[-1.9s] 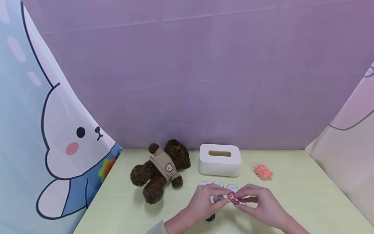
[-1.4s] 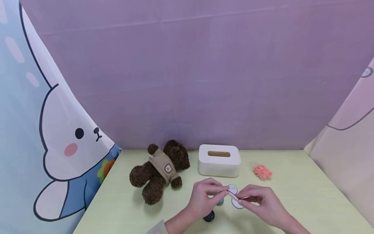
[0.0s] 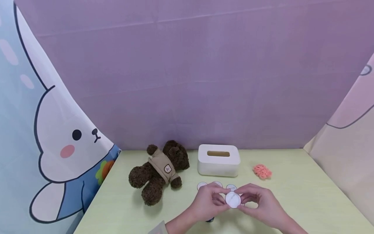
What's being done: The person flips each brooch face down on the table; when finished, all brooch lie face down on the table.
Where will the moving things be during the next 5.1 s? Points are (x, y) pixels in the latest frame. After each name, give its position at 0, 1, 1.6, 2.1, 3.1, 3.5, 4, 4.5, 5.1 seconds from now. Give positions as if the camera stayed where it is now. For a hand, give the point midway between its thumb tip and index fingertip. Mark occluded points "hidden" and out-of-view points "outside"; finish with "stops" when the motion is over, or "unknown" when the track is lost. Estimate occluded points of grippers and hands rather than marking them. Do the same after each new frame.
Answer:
red and white patterned brooch: (233, 200) (232, 212) (233, 216) stops
left hand: (231, 201) (230, 213) (231, 217) (231, 218) (224, 213) (213, 200) (216, 202) (217, 202) (219, 196)
right hand: (235, 201) (231, 215) (231, 218) (233, 221) (232, 215) (226, 203) (220, 202) (221, 205) (222, 197)

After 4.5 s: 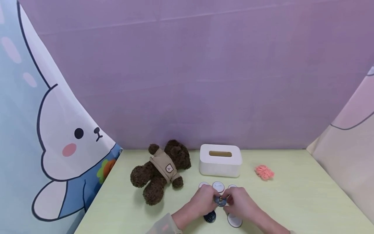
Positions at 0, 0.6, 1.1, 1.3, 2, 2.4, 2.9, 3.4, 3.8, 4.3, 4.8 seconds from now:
blue-grey picture brooch: (220, 201) (222, 195) (224, 190) (223, 189) (223, 186) (224, 188) (223, 190) (223, 197) (222, 200) stops
left hand: (219, 202) (220, 196) (221, 191) (220, 189) (219, 184) (220, 184) (220, 192) (220, 198) (220, 202) stops
right hand: (222, 206) (223, 198) (224, 195) (223, 194) (225, 189) (225, 186) (224, 192) (223, 199) (222, 202) (222, 204) (222, 206)

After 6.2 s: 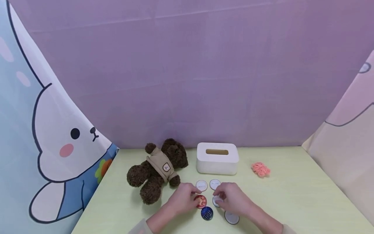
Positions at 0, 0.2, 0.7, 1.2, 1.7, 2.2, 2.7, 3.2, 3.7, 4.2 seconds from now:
red brooch with yellow star: (201, 201) (201, 201) (200, 201) (200, 200) (202, 194) (203, 190) stops
left hand: (199, 198) (197, 202) (196, 204) (198, 201) (198, 195) (199, 187) stops
right hand: (214, 200) (209, 201) (202, 203) (201, 201) (203, 197) (203, 193) (204, 190) (204, 189) (204, 187) (202, 190)

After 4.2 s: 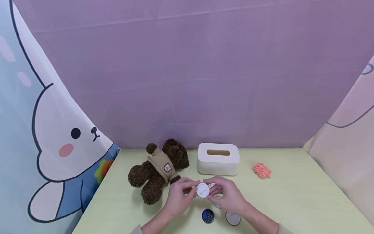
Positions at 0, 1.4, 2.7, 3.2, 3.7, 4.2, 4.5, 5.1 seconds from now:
red brooch with yellow star: (203, 190) (201, 198) stops
dark blue brooch: (207, 216) (207, 216) (207, 216) (207, 216) (207, 216) (209, 220) (209, 217) (211, 205)
left hand: (197, 186) (199, 199) (198, 202) (199, 202) (206, 217) (208, 221) (208, 220) (208, 205)
right hand: (204, 191) (200, 200) (199, 203) (203, 200) (212, 214) (209, 222) (209, 220) (211, 205)

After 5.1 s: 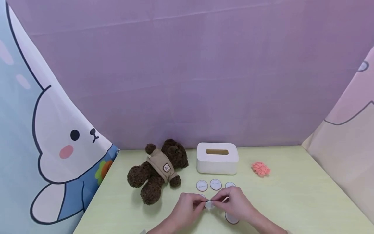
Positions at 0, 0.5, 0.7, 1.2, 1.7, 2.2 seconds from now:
left hand: (206, 204) (206, 201) (207, 205) (207, 206) (207, 208) (208, 211)
right hand: (210, 204) (209, 202) (209, 203) (210, 204) (210, 210) (211, 215)

